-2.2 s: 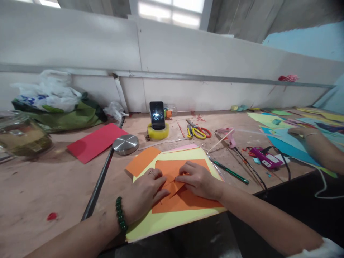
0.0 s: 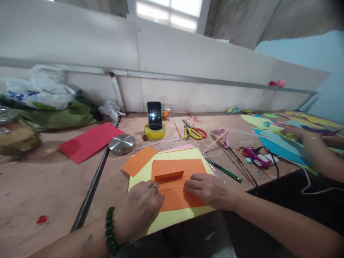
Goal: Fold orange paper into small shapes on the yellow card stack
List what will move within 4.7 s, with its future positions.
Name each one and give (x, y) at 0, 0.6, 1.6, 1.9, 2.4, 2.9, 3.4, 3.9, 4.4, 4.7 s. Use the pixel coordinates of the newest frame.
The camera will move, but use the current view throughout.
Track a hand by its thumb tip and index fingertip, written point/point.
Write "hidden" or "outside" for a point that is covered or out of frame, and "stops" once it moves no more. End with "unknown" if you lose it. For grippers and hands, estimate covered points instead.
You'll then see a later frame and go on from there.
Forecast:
small folded orange paper: (170, 181) (159, 171) (170, 181) (168, 180) (167, 184) (167, 180) (167, 182) (158, 186) (161, 183) (164, 183)
left hand: (161, 196)/(155, 207) (153, 177)/(162, 166) (164, 185)/(162, 192) (157, 180)/(158, 184) (161, 191)/(164, 194) (148, 192)/(146, 201) (157, 182)/(162, 180) (158, 179)/(155, 182) (158, 195)/(157, 183) (157, 189)/(159, 185)
right hand: (189, 192)/(188, 195) (176, 191)/(173, 187) (179, 182)/(177, 185) (181, 177)/(175, 176) (177, 189)/(170, 183) (192, 184)/(184, 185) (186, 188)/(180, 189) (170, 190)/(161, 194) (163, 188)/(160, 176) (164, 190)/(165, 181)

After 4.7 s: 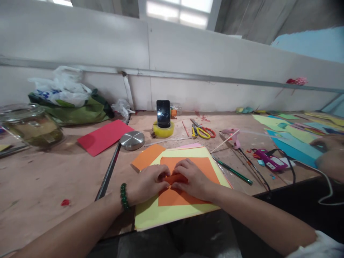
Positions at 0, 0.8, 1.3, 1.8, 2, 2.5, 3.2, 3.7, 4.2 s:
small folded orange paper: (172, 178) (169, 180) (169, 182) (170, 180) (174, 180) (174, 177) (173, 175) (174, 168) (175, 164)
left hand: (165, 184)/(167, 180) (166, 179)/(162, 182) (161, 184)/(161, 193) (156, 191)/(156, 198) (170, 182)/(168, 182) (170, 183)/(171, 173) (176, 170)/(166, 176) (176, 166)/(171, 164) (178, 166)/(177, 157)
right hand: (172, 186)/(173, 177) (172, 187)/(172, 176) (177, 185)/(172, 188) (189, 188)/(180, 189) (189, 189)/(179, 189) (181, 180)/(180, 172) (185, 164)/(180, 170) (187, 167)/(179, 170) (178, 167)/(180, 163)

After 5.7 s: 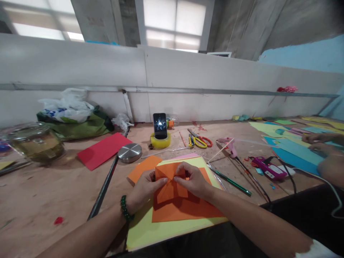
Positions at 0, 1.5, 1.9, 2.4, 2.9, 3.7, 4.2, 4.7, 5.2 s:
small folded orange paper: (171, 182) (169, 167) (169, 167) (169, 170) (170, 173) stops
left hand: (172, 180)/(171, 177) (167, 177)/(168, 178) (169, 175)/(162, 180) (168, 172)/(167, 165) (170, 176)/(169, 181) (170, 178)/(168, 177) (169, 177)/(169, 176) (170, 180)/(169, 177) (166, 177)/(161, 183)
right hand: (175, 178)/(176, 176) (177, 175)/(175, 175) (175, 174)/(180, 174) (175, 175)/(175, 168) (174, 175)/(171, 172) (174, 177)/(171, 171) (174, 177)/(174, 173) (175, 178)/(172, 171) (184, 180)/(173, 177)

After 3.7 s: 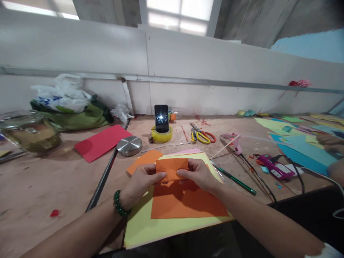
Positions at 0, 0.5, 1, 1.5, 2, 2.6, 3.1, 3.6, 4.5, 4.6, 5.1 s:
small folded orange paper: (172, 170) (171, 170) (172, 171) (172, 172) (171, 173) (171, 172) (171, 172) (172, 173) (172, 173) (172, 174) (172, 185)
left hand: (171, 174)/(169, 173) (170, 174)/(170, 172) (171, 176)/(170, 173) (167, 174)/(161, 179) (170, 175)/(162, 182) (175, 179)/(172, 174) (172, 173)/(169, 178) (170, 174)/(166, 178) (170, 171)/(167, 183) (171, 174)/(166, 183) (176, 193)/(167, 193)
right hand: (176, 173)/(172, 166) (176, 174)/(176, 169) (176, 175)/(173, 167) (186, 176)/(175, 173) (185, 178)/(173, 178) (188, 175)/(175, 174) (188, 175)/(174, 176) (187, 166)/(176, 161) (176, 177)/(174, 167) (175, 178)/(173, 168) (173, 191)/(168, 175)

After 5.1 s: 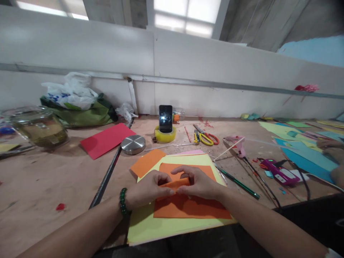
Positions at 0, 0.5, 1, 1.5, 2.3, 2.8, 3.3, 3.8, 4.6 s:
small folded orange paper: (175, 185) (176, 179) (176, 180) (175, 180) (172, 181) (173, 174) (173, 175) (174, 181) (174, 183)
left hand: (179, 193)/(170, 192) (180, 188)/(171, 186) (182, 189)/(169, 189) (182, 191)/(171, 193) (183, 190)/(168, 195) (169, 162)/(168, 179) (176, 181)/(163, 183) (165, 183)/(166, 171) (166, 184)/(172, 185)
right hand: (176, 191)/(171, 174) (184, 180)/(180, 178) (183, 180)/(186, 183) (178, 180)/(187, 185) (176, 183)/(182, 185) (181, 170)/(188, 176) (180, 171)/(189, 178) (180, 177)/(190, 182) (183, 178)/(192, 182)

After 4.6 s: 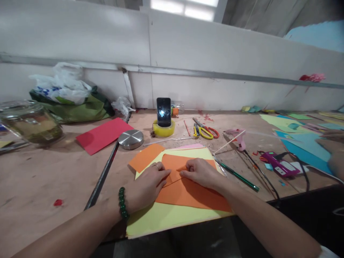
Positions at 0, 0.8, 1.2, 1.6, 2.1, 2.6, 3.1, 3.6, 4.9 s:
left hand: (165, 178)/(171, 179) (165, 180)/(169, 185) (165, 195)/(165, 199) (164, 191)/(165, 191) (159, 193)/(162, 194) (164, 191)/(164, 194) (160, 194)/(162, 194) (164, 194)/(164, 193) (162, 192)/(168, 183)
right hand: (182, 172)/(192, 176) (182, 172)/(183, 165) (182, 172)/(183, 163) (184, 169)/(181, 161) (167, 176)/(176, 175) (183, 166)/(191, 168) (163, 177)/(171, 177) (181, 168)/(182, 166) (173, 171)/(179, 169)

